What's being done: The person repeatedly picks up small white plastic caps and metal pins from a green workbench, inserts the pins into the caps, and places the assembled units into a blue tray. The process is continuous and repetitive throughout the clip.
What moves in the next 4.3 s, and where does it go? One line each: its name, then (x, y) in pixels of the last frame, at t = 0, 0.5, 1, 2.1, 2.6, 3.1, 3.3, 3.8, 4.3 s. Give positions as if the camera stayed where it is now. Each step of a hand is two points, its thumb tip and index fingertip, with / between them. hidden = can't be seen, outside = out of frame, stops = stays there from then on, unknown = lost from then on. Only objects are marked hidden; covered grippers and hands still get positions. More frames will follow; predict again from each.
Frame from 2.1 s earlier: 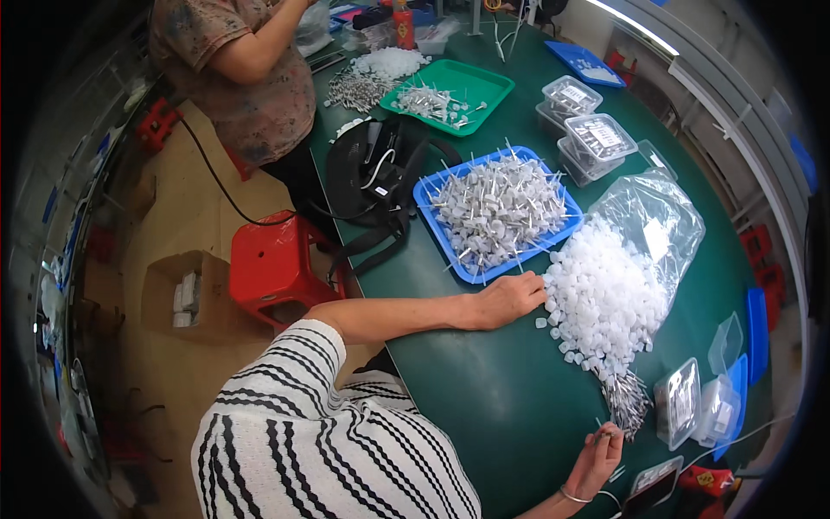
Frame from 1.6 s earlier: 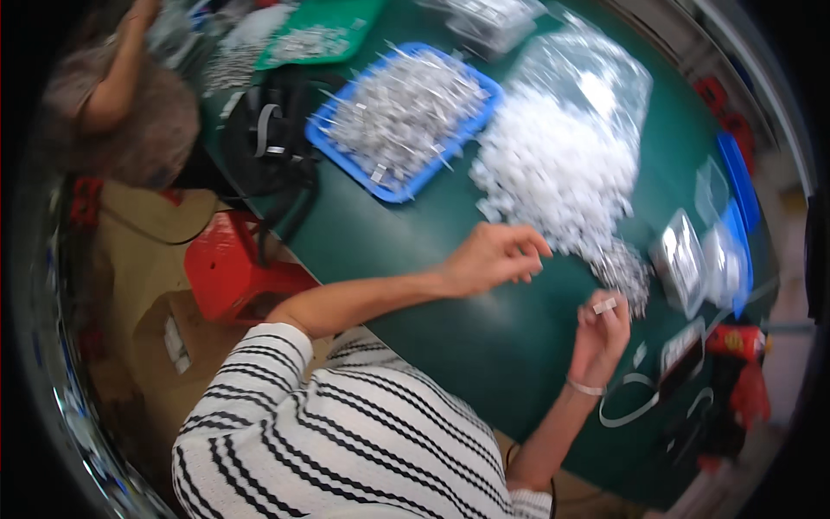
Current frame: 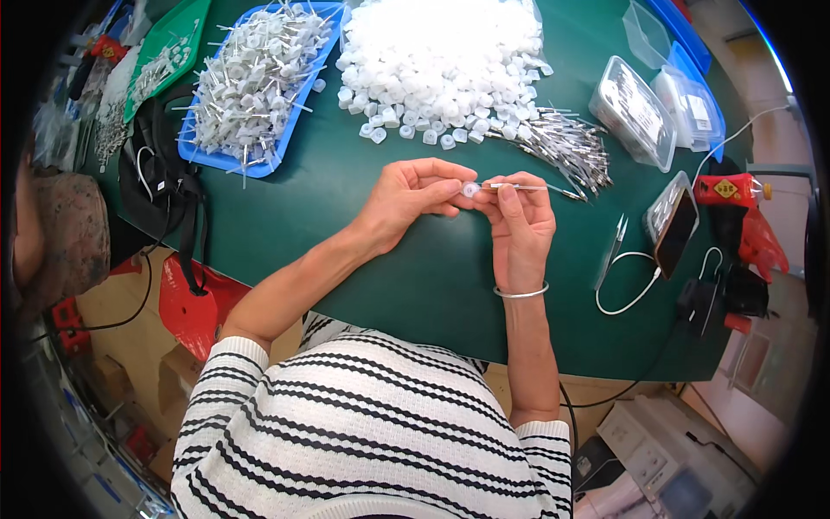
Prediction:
thin metal pin: (514, 187) (512, 189) (529, 191) (515, 200) (510, 201) (505, 205) (505, 206) (505, 202) (507, 199)
right hand: (508, 188)/(508, 178) (509, 187)/(506, 182) (520, 187)/(523, 185) (490, 195)/(499, 194) (486, 196)/(496, 197) stops

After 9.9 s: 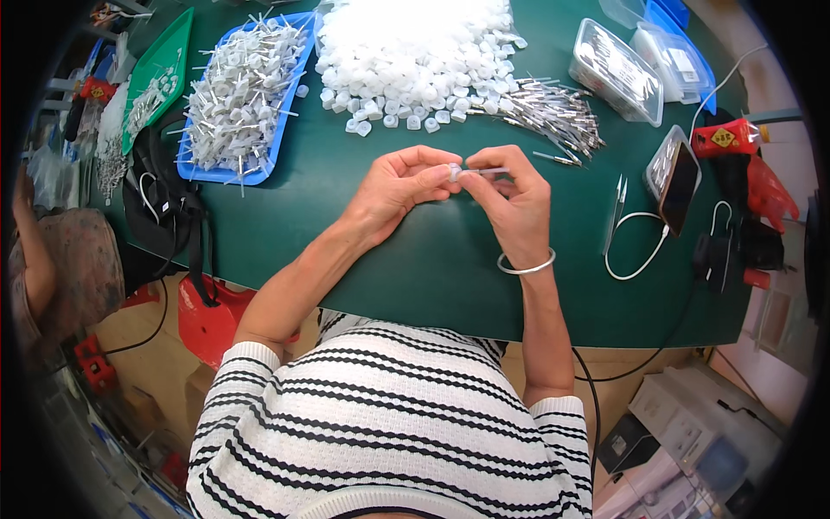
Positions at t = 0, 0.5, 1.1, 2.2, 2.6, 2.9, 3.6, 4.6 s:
small white plastic cap: (454, 171) (455, 172) (454, 177) (460, 180) (460, 198) (464, 210) hidden hidden
thin metal pin: (485, 171) (467, 175) (463, 182) (466, 185) (466, 193) hidden hidden hidden
thin metal pin: (554, 158) (554, 158) (554, 158) (554, 158) (554, 158) (554, 158) (551, 159) (511, 147)
left hand: (446, 169)/(455, 162) (447, 179)/(455, 159) (447, 182)/(454, 169) (452, 194)/(456, 175) (449, 195)/(452, 186) (462, 202)/(462, 198) (211, 70)/(208, 69) (306, 93)/(305, 85)
right hand: (467, 172)/(477, 162) (474, 179)/(477, 178) (469, 183)/(475, 186) (469, 184)/(464, 193) (471, 195)/(463, 214) (472, 207)/(463, 223) (569, 167)/(569, 158) (506, 161)/(503, 148)

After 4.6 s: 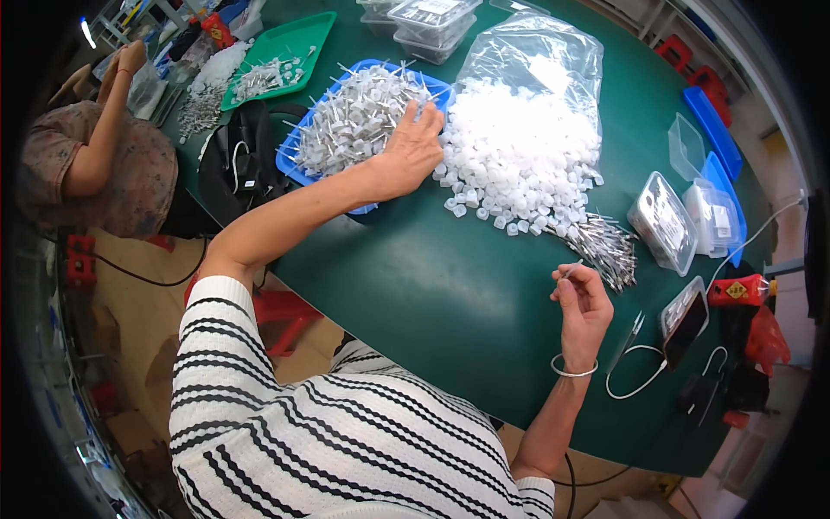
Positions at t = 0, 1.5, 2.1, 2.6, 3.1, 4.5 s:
thin metal pin: (571, 270) (553, 271) (549, 272) (554, 274) (552, 276) (541, 279)
left hand: (419, 155)/(420, 148) (511, 264)/(521, 259) (506, 247)/(513, 253) (504, 252)/(510, 258) stops
right hand: (563, 279)/(564, 269) (548, 271)/(550, 264) (543, 271)/(546, 267) (541, 271)/(549, 269) (536, 274)/(546, 270) (525, 274)/(538, 271)

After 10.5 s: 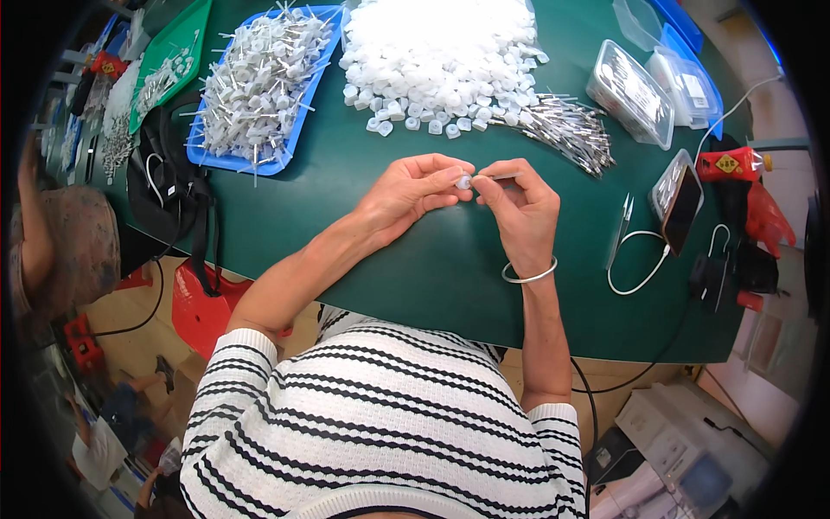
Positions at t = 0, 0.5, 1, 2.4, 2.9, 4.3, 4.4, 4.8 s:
small white plastic cap: (463, 182) (465, 178) (464, 181) (471, 186) (481, 194) (479, 208) (478, 208) (471, 219)
thin metal pin: (498, 180) (498, 179) (497, 181) (479, 191) hidden hidden hidden hidden
left hand: (457, 170)/(468, 171) (457, 174)/(469, 169) (458, 176)/(470, 172) (465, 198)/(473, 179) (465, 191)/(478, 182) (470, 202)/(469, 193) (474, 204)/(466, 197) (470, 213)/(471, 213)
right hand: (478, 179)/(482, 178) (480, 182)/(482, 174) (479, 184)/(480, 176) (475, 193)/(466, 194) (485, 199)/(469, 203) (482, 210)/(465, 214) (481, 210)/(465, 216) (474, 220)/(461, 225)

